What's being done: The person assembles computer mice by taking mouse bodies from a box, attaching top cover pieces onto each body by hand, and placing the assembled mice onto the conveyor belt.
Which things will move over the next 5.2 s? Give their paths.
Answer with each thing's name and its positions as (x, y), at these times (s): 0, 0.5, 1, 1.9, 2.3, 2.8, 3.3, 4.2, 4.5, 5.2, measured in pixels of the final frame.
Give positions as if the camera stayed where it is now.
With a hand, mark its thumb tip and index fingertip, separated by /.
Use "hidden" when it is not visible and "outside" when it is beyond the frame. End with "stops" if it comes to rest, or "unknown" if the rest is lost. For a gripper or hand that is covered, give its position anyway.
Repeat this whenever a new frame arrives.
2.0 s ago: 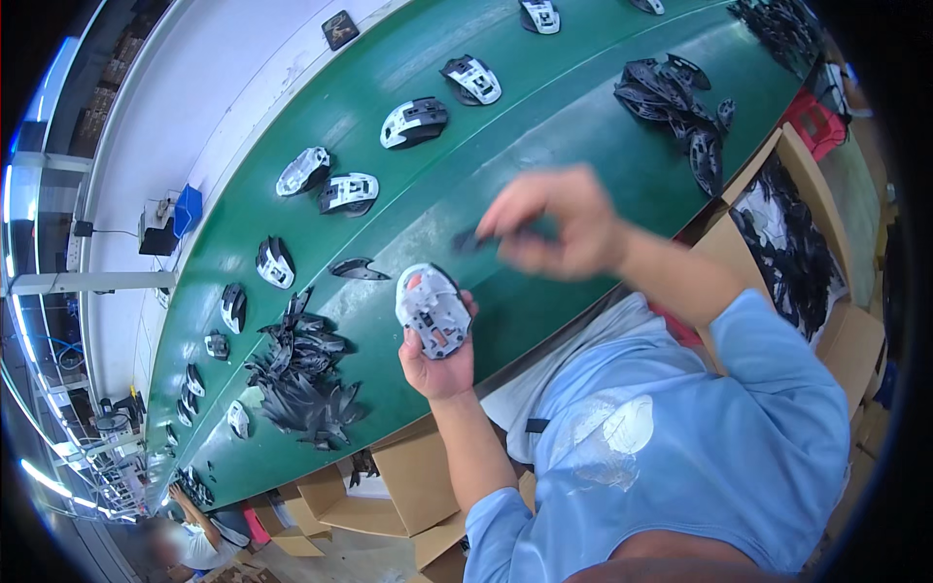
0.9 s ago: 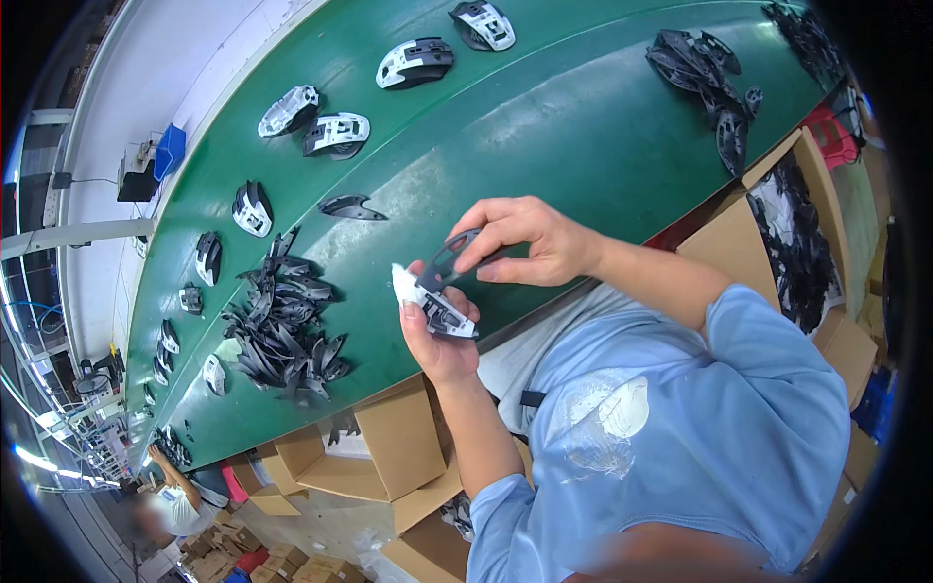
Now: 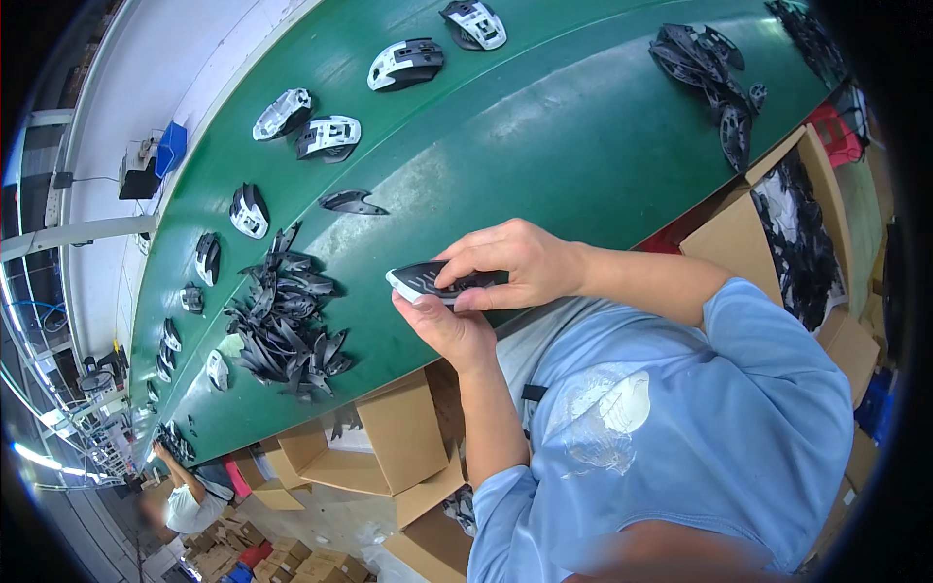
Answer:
white and black mouse body: (434, 286) (435, 293) (460, 257) (386, 328) (374, 342) (372, 300) (410, 257) (382, 252) (280, 98) (318, 67)
wide black mouse cover piece: (442, 275) (445, 271) (466, 235) (398, 346) (381, 350) (376, 269) (407, 240) (374, 274) hidden hidden
narrow black mouse cover piece: (351, 203) (351, 203) (351, 203) (351, 203) (363, 217) (447, 155) (463, 163) (459, 161) (454, 169) (466, 160)
left hand: (414, 305)/(414, 263) (417, 303)/(411, 282) (464, 269)/(386, 252) (345, 352)/(360, 300) (328, 359)/(366, 311) (339, 312)/(363, 242) (358, 275)/(375, 222) (344, 249)/(369, 230) (237, 112)/(261, 105) (258, 210)/(263, 207)
right hand: (465, 309)/(449, 282) (476, 310)/(449, 271) (469, 258)/(440, 227) (401, 282)/(373, 276) (382, 194)/(356, 201) (465, 160)/(455, 148) (471, 169)/(465, 159) (474, 171)/(465, 161) (466, 180)/(459, 171) (479, 163)/(466, 150)

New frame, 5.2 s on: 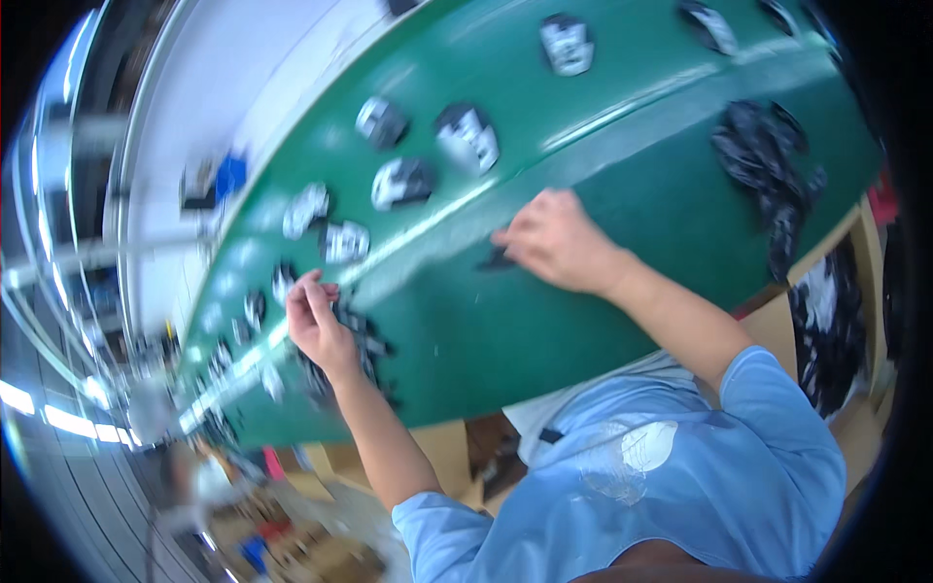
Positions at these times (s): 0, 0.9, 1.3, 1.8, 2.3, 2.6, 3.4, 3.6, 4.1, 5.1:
narrow black mouse cover piece: (501, 258) (515, 303) stops
white and black mouse body: hidden hidden hidden hidden (399, 449) (432, 358) hidden hidden hidden (496, 364)
wide black mouse cover piece: hidden hidden hidden hidden hidden hidden (655, 137) (555, 279) (516, 348) (505, 350)
left hand: (310, 282)/(315, 274) (543, 481)/(524, 483) (556, 478)/(541, 476) (525, 342)/(521, 315) (377, 462)/(379, 426) (397, 367)/(419, 334) (420, 252)/(461, 231) (430, 248)/(470, 224) (486, 234)/(522, 203) (462, 359)/(474, 348)
right hand: (517, 252)/(506, 238) (609, 110)/(591, 87) (663, 139)/(647, 110) (725, 196)/(721, 174) (595, 264)/(589, 242) (647, 194)/(647, 170) (662, 143)/(661, 142) (533, 291)/(536, 278) (523, 375)/(510, 354) (536, 380)/(518, 360)

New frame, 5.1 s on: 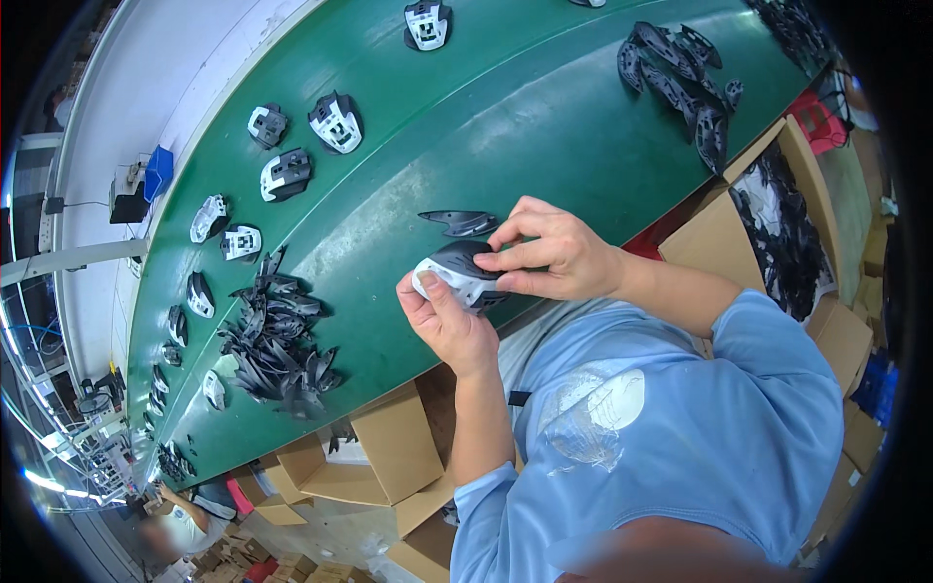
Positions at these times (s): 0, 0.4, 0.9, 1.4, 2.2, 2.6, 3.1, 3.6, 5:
narrow black mouse cover piece: (459, 222) (459, 222) (459, 222) (459, 222) (430, 316) (445, 309) (442, 310) (447, 321) hidden
white and black mouse body: (459, 280) (465, 293) (456, 295) (452, 286) (431, 319) (440, 318) (446, 312) (456, 304) (330, 117)
wide black mouse cover piece: (466, 258) (450, 276) (466, 284) (442, 276) hidden hidden hidden hidden hidden
left hand: (421, 277)/(431, 270) (415, 309)/(423, 283) (474, 312)/(430, 277) (458, 330)/(411, 290) (413, 348)/(388, 321) (405, 345)/(394, 321) (405, 332)/(406, 316) (406, 353)/(399, 313) (416, 365)/(381, 355)
right hand: (506, 289)/(484, 264) (494, 326)/(460, 272) (484, 311)/(443, 274) (474, 323)/(442, 272) (458, 318)/(438, 298) (468, 317)/(447, 300) (473, 320)/(454, 303) (478, 315)/(445, 279) (641, 56)/(643, 42)

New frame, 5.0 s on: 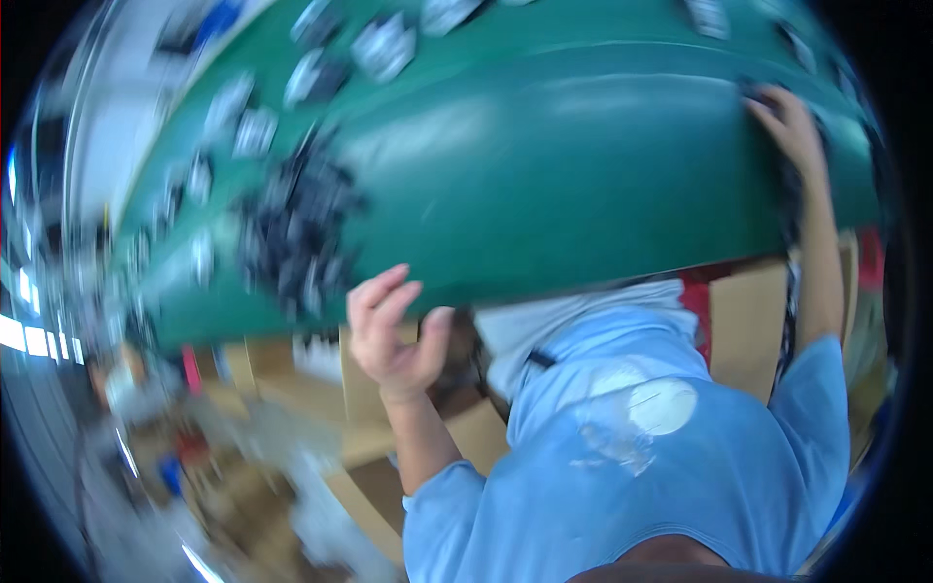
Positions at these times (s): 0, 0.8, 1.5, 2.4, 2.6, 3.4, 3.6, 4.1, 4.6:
white and black mouse body: hidden hidden (411, 466) (425, 248) (435, 244) (451, 271) (458, 272) (474, 261) (512, 211)
wide black mouse cover piece: (761, 96) (730, 31) (672, 53) (474, 263) (501, 214) (482, 240) (468, 246) (472, 228) (514, 184)
left hand: (432, 306)/(398, 284) (467, 414)/(449, 408) (411, 463)/(400, 463) (425, 272)/(454, 192) (450, 257)/(427, 206) (431, 292)/(451, 230) (438, 290)/(452, 233) (427, 275)/(463, 217) (521, 233)/(493, 175)
right hand: (756, 99)/(761, 88) (754, 56)/(741, 29) (744, 104)/(724, 82) (506, 314)/(488, 270) (512, 280)/(501, 226) (521, 281)/(495, 234) (514, 292)/(488, 246) (508, 312)/(495, 228) (540, 229)/(509, 178)

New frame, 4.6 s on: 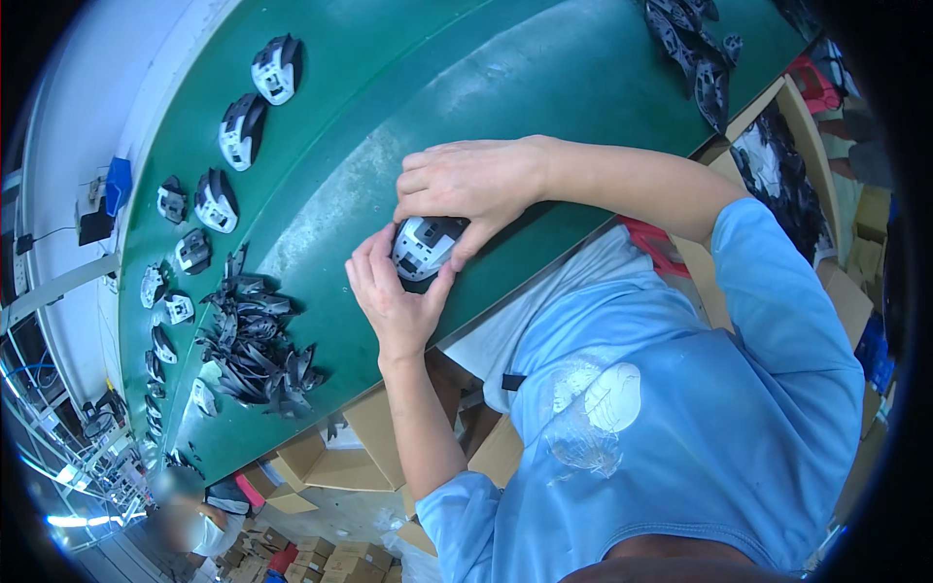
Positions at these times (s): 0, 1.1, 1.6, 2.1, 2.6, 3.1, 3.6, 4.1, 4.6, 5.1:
white and black mouse body: (429, 245) (342, 380) (352, 365) (379, 291) (373, 306) (375, 311) (374, 293) (391, 275) (438, 221) (434, 229)
wide black mouse cover piece: (418, 219) (323, 370) (351, 348) (346, 263) hidden hidden hidden hidden hidden hidden
narrow black mouse cover piece: hidden (263, 320) (307, 319) (390, 243) (380, 306) (379, 302) (385, 288) (402, 284) (447, 245) (446, 253)
left hand: (450, 258)/(395, 221) (333, 404)/(324, 357) (333, 394)/(327, 340) (346, 328)/(348, 256) (351, 346)/(349, 289) (349, 328)/(349, 297) (355, 299)/(348, 288) (403, 214)/(370, 193) (462, 248)/(407, 198) (460, 250)/(400, 203)
right hand: (462, 248)/(411, 217) (284, 333)/(274, 304) (336, 303)/(304, 302) (404, 249)/(364, 224) (425, 310)/(382, 292) (421, 301)/(391, 283) (426, 292)/(403, 270) (430, 284)/(402, 241) (485, 226)/(427, 175) (479, 236)/(424, 184)

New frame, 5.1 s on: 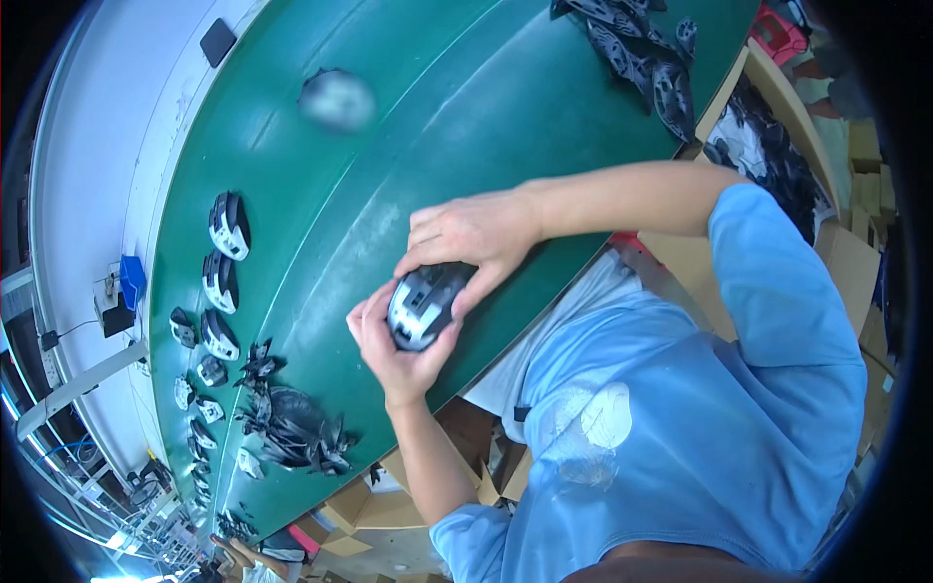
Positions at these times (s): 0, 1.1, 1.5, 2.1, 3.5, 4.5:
white and black mouse body: (427, 303) (442, 267) (445, 281) (428, 316) (266, 279) hidden
narrow black mouse cover piece: (442, 324) (458, 295) (455, 302) (444, 332) hidden hidden
left hand: (455, 314)/(393, 284) (469, 305)/(407, 239) (460, 298)/(412, 265) (463, 347)/(377, 282) (268, 252)/(241, 250) (494, 547)/(502, 537)
right hand: (467, 303)/(409, 266) (491, 287)/(427, 214) (485, 281)/(430, 246) (475, 318)/(433, 279) (505, 250)/(477, 224) outside

